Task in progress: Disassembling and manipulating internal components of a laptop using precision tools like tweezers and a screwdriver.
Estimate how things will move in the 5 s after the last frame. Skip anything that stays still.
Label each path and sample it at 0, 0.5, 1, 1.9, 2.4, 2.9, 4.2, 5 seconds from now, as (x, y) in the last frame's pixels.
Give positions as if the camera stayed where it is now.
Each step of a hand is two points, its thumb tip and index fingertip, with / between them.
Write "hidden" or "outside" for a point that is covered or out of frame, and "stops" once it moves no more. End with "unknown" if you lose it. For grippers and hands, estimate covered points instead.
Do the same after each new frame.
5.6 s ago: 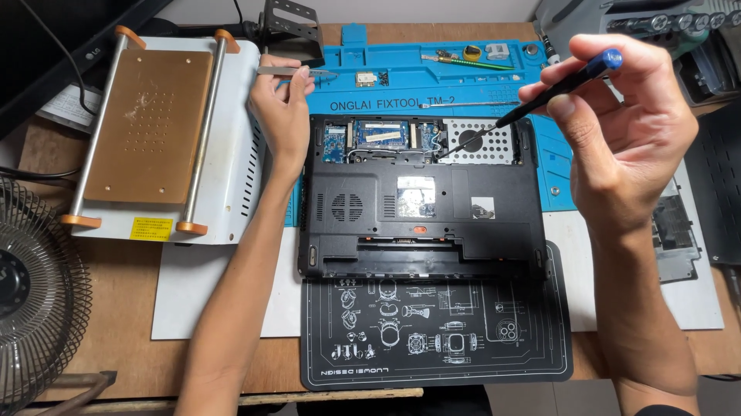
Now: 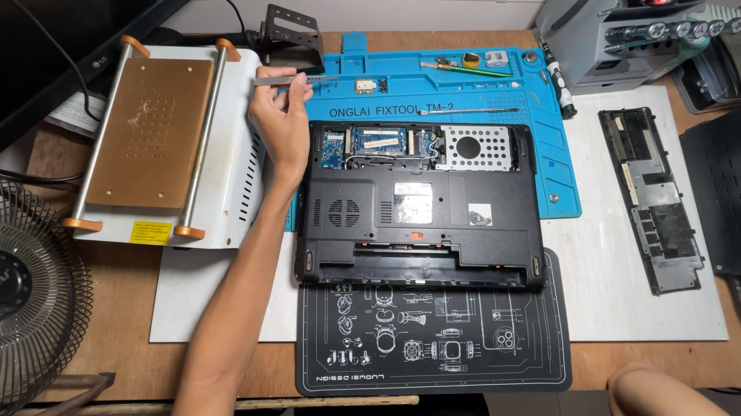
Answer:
metal tweezers: (289, 80) (292, 79) (294, 80) (286, 79) (383, 84) (466, 194) (431, 205) (431, 205)
black screwdriver with blue cap: hidden hidden outside (603, 140) (607, 132) (604, 102) (530, 125) (530, 127)
left hand: (301, 77)/(296, 73) (301, 76)/(296, 73) (302, 77)/(296, 75) (292, 76)/(289, 73) (394, 93)/(396, 77) (429, 196)/(451, 196) (437, 156)/(450, 139) (440, 147)/(455, 143)

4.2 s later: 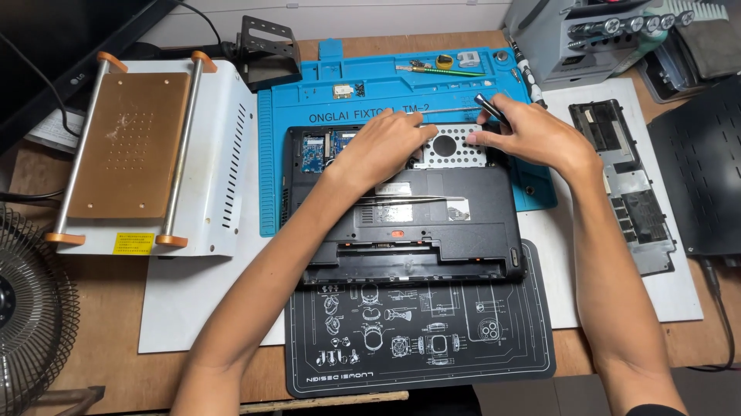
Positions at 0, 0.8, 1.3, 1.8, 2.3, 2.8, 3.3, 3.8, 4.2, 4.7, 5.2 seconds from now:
black screwdriver with blue cap: (500, 119) (501, 121) (500, 120) (500, 120) (500, 119) (503, 118) (504, 115) (507, 114) (486, 118) (479, 111) (450, 86)
hard drive in perforated metal caddy: (454, 146) (454, 146) (454, 145) (454, 144) (455, 145) (453, 145) (456, 146) (459, 145) (458, 140) (450, 131) (411, 104)
left hand: (414, 154)/(426, 137) (417, 145)/(431, 140) (421, 147)/(434, 140) (424, 149)/(439, 137) (423, 143)/(436, 133) (425, 141)/(443, 135) (429, 140)/(446, 135) (427, 134)/(435, 143) (440, 130)/(440, 127) (437, 107)/(436, 101) (412, 112)/(403, 101)
right hand: (470, 139)/(482, 125) (469, 142)/(483, 124) (469, 143)/(483, 123) (470, 144)/(484, 124) (470, 143)/(484, 124) (471, 142)/(497, 124) (471, 140)/(495, 123) (471, 139)/(492, 121) (461, 169)/(469, 123) (451, 168)/(459, 115) (403, 137)/(442, 95)

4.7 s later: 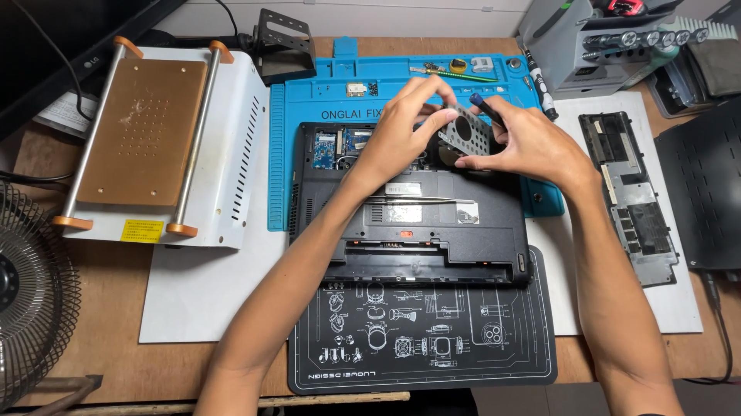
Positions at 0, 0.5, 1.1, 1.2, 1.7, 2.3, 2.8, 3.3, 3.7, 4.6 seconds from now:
black screwdriver with blue cap: (494, 116) (471, 89) (485, 109) (495, 103) (480, 106) (451, 98) (448, 102) (482, 122) (471, 142) (478, 139)
hard drive in perforated metal caddy: (465, 134) (429, 105) (360, 124) (354, 131) (358, 146) (361, 149) (361, 149) (361, 154) stops
left hand: (455, 109)/(454, 103) (430, 112)/(421, 102) (361, 105)/(374, 98) (357, 115)/(372, 106) (367, 141)/(379, 128) (369, 143)/(383, 137) (371, 142)/(383, 138) (365, 138)/(389, 151) stops
right hand: (464, 171)/(474, 119) (420, 137)/(461, 98) (476, 111)/(462, 106) (484, 97)/(475, 93) (472, 110)/(484, 93) (455, 98)/(459, 91) (449, 103)/(453, 94) (477, 134)/(492, 133) (480, 125)/(508, 180) (474, 151)/(491, 151)

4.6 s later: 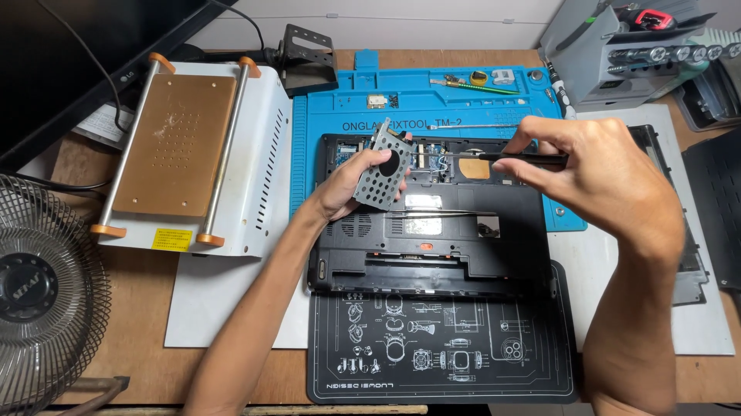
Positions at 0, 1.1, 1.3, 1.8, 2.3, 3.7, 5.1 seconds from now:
right hand: (499, 169)/(516, 170) (495, 164)/(510, 166) (508, 137)/(530, 191) (503, 169)/(518, 162) (505, 148)/(540, 179) (495, 159)/(519, 170) (501, 150)/(533, 189)

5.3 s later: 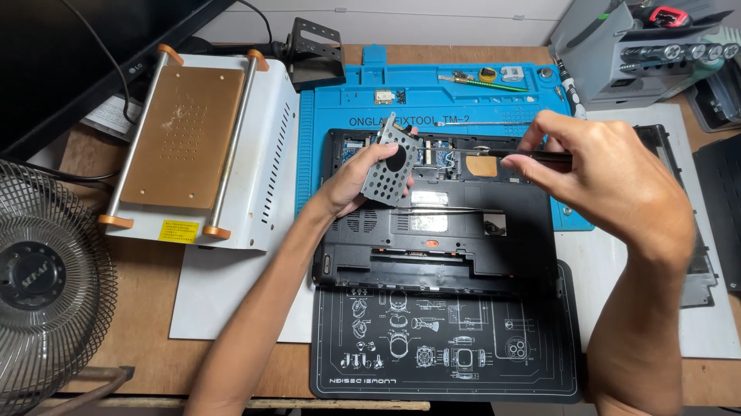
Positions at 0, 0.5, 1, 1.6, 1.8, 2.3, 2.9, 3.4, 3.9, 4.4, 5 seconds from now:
metal tweezers: (441, 210) (441, 210) (441, 210) (441, 210) (441, 210) (441, 210) (441, 210) (443, 205) (441, 203) (475, 192) (497, 173)
black screwdriver with blue cap: (509, 154) (511, 154) (512, 151) (523, 145) (526, 145) (530, 145) (514, 99) (468, 123) (461, 132) (527, 91) (592, 46)
hard drive in perforated metal caddy: (389, 165) (389, 166) (392, 166) (395, 168) (395, 167) (397, 170) (400, 171) (401, 172) (401, 173) (404, 180) (415, 185)
left hand: (395, 147)/(411, 166) (396, 153)/(413, 164) (399, 151)/(405, 152) (401, 154)/(409, 135) (401, 154)/(410, 135) (402, 154)/(408, 131) (405, 159)/(414, 131) (405, 160)/(414, 132) (406, 160)/(415, 134) (413, 167)/(420, 136) (427, 178)/(425, 134)
right hand: (511, 163)/(533, 163) (510, 156)/(529, 175) (511, 165)/(532, 158) (522, 159)/(551, 157) (524, 159)/(551, 158) (528, 159)/(553, 156) (498, 143)/(546, 151) (473, 205)/(481, 169) (475, 186)/(490, 174) (514, 166)/(548, 130) (535, 129)/(585, 98)

